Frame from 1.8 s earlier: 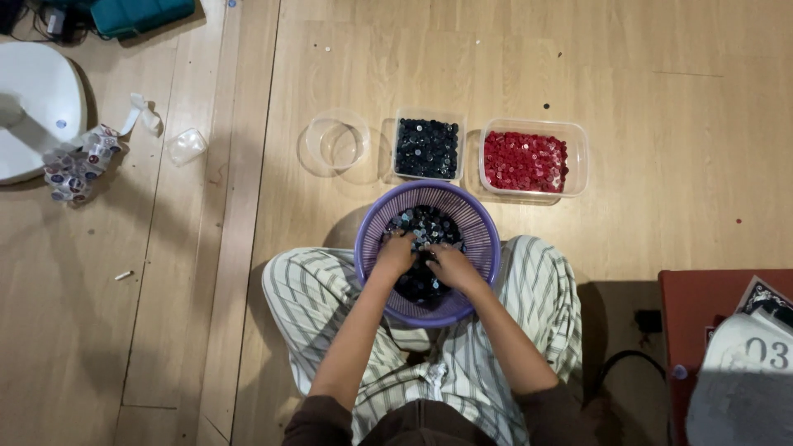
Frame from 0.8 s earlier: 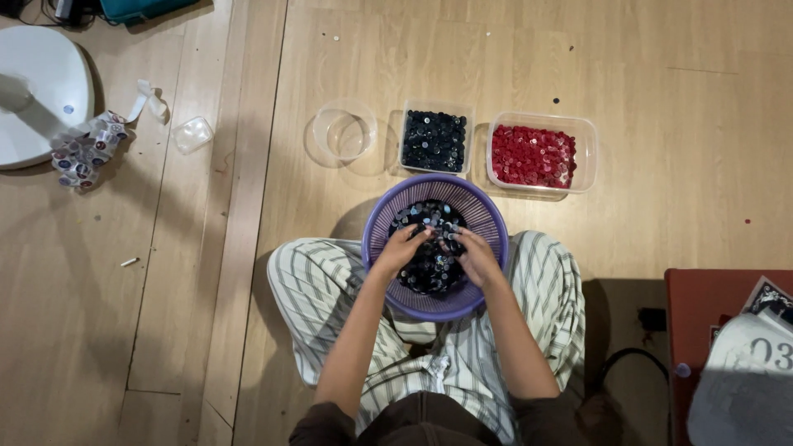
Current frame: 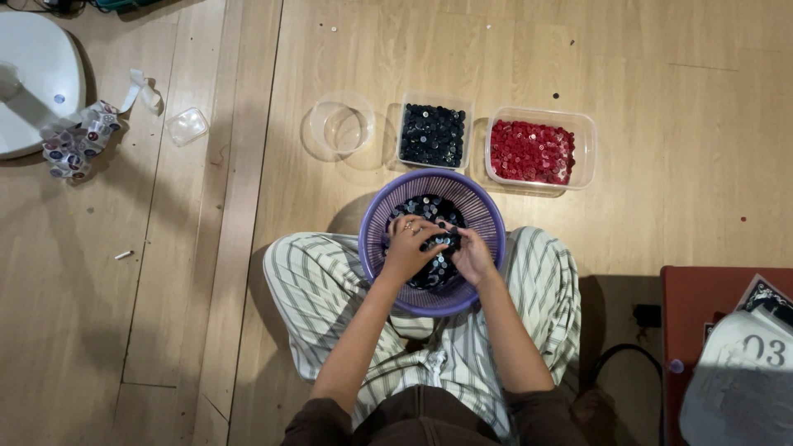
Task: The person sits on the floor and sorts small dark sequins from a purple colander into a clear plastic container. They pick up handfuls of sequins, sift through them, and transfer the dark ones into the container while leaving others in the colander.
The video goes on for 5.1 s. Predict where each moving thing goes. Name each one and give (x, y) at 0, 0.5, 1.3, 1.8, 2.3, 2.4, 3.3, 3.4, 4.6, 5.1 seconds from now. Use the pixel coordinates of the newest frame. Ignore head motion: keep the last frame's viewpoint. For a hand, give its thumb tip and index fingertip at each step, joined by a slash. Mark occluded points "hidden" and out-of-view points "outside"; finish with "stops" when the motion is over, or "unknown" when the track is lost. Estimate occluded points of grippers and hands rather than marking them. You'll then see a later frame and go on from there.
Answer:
handful of dark sequins: (451, 240) (448, 237) (450, 237) (449, 242) (447, 242) (447, 243) (435, 228) (437, 228) (438, 229) hidden
left hand: (444, 244)/(442, 231) (441, 239)/(441, 236) (440, 240)/(440, 234) (445, 244)/(444, 242) (445, 241)/(439, 241) (441, 240)/(434, 240) (433, 235)/(423, 231) (433, 234)/(424, 231) (438, 237)/(430, 233) (452, 161)/(441, 142)
right hand: (458, 227)/(441, 219) (453, 227)/(434, 220) (464, 225)/(439, 216) (459, 227)/(435, 216) (457, 227)/(437, 214) (451, 230)/(437, 215) (444, 229)/(442, 220) (443, 230)/(440, 221) (447, 234)/(440, 225) (434, 250)/(431, 236)

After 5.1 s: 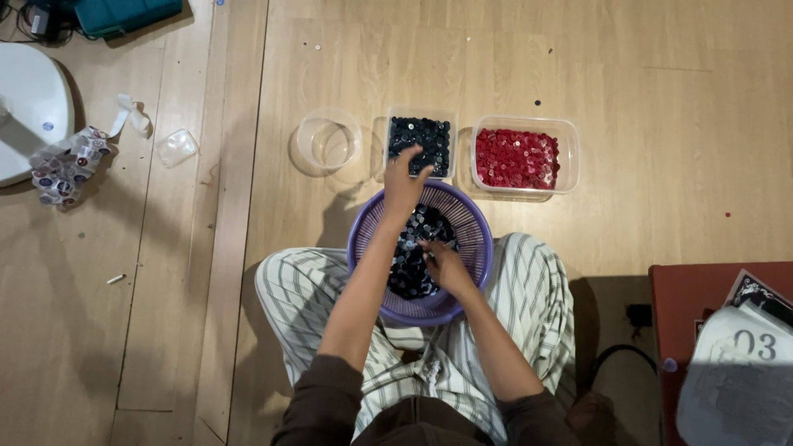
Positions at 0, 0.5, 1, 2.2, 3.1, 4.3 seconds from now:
handful of dark sequins: hidden hidden (419, 271) (445, 249) (439, 243) (435, 242)
left hand: (433, 168)/(422, 150) (414, 284)/(416, 269) (421, 286)/(415, 272) (434, 257)/(435, 248) (427, 241)/(428, 236) (417, 162)/(415, 158)
right hand: (422, 256)/(418, 242) (429, 295)/(420, 270) (420, 290)/(426, 280) (455, 234)/(443, 234) (442, 240)/(428, 225) (424, 243)/(428, 236)

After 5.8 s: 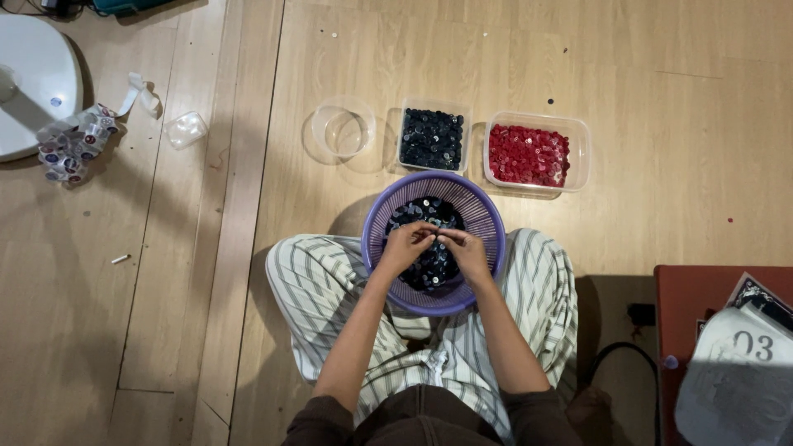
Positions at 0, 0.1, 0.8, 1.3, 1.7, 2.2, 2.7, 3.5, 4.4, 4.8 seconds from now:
handful of dark sequins: hidden hidden hidden hidden hidden hidden (424, 270) (447, 246) stops
left hand: (434, 238)/(438, 227) (434, 236)/(436, 227) (428, 235)/(427, 231) (428, 227)/(427, 221) (424, 168)/(421, 157) (412, 270)/(420, 243) (414, 280)/(412, 270) (433, 243)/(430, 225) (443, 252)/(440, 241) (443, 255)/(443, 240)
right hand: (437, 236)/(438, 227) (441, 235)/(441, 224) (444, 228)/(440, 222) (452, 172)/(447, 159) (441, 220)/(438, 210) (401, 261)/(410, 252) (425, 290)/(425, 278) (454, 229)/(440, 224) (448, 234)/(434, 227) (444, 238)/(433, 227)

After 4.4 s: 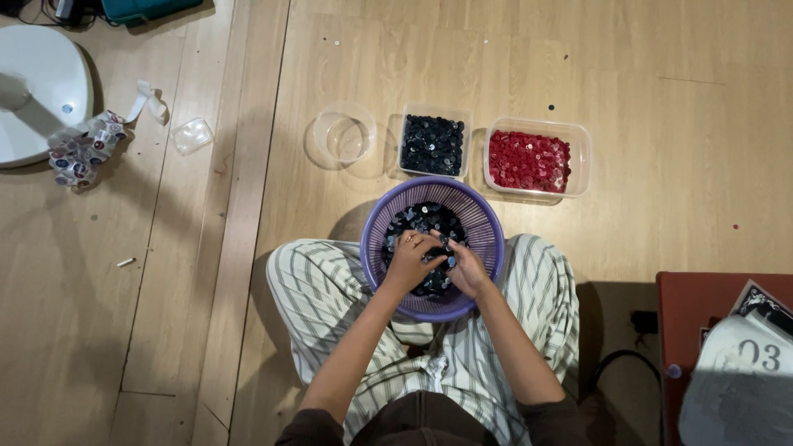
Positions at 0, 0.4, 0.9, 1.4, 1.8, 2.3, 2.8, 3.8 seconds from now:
left hand: (444, 257)/(441, 246) (445, 260)/(444, 245) (444, 255)/(445, 245) (442, 256)/(442, 251) (438, 251)/(436, 243) (435, 251)/(431, 249) (433, 251)/(434, 251) (437, 154)/(431, 139)
right hand: (449, 240)/(435, 232) (445, 243)/(434, 232) (452, 257)/(439, 230) (453, 257)/(438, 226) (452, 261)/(448, 224) (448, 254)/(448, 224) (445, 259)/(439, 224) (454, 244)/(450, 221)

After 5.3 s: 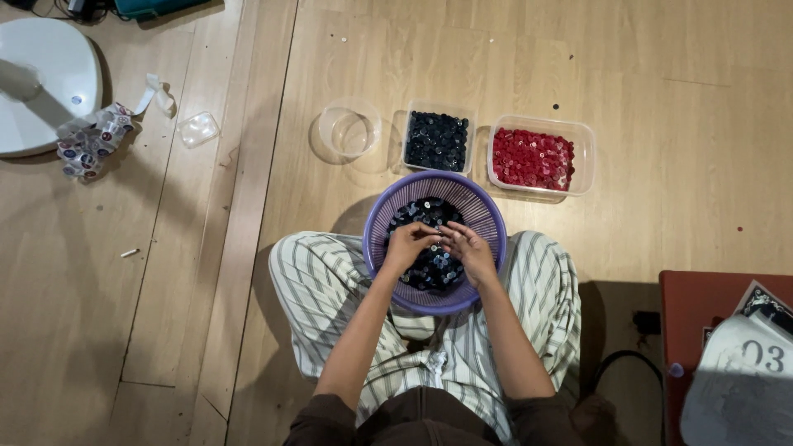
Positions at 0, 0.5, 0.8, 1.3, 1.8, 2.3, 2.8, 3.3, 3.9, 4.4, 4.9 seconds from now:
handful of dark sequins: hidden hidden hidden hidden hidden (435, 258) (453, 242) stops
left hand: (440, 238)/(438, 230) (447, 178)/(445, 169) (443, 164)/(436, 151) (431, 268)/(434, 242) (427, 284)/(428, 261) (430, 252)/(431, 246) (420, 221)/(429, 216) (444, 246)/(445, 231) (443, 240)/(443, 234) (427, 223)/(430, 217) (431, 147)/(421, 136)
right hand: (455, 233)/(449, 221) (464, 227)/(458, 216) (462, 230)/(458, 219) (461, 161)/(465, 142) (428, 262)/(424, 232) (435, 277)/(431, 265) (458, 229)/(446, 219) (456, 228)/(442, 218) (455, 229)/(439, 219) (458, 234)/(444, 218) (456, 235)/(443, 216)

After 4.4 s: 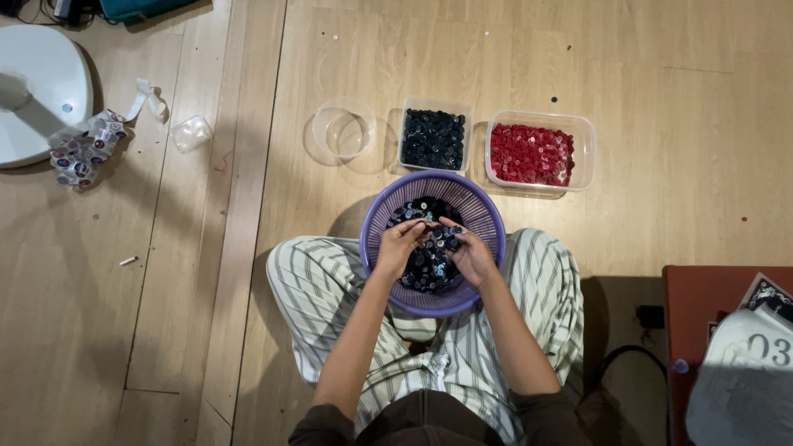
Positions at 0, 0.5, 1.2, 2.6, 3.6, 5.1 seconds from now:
left hand: (425, 224)/(428, 217) (427, 147)/(416, 135) (441, 249)/(442, 236) (439, 243)/(426, 239) (437, 248)/(441, 232) (436, 240)/(429, 238)

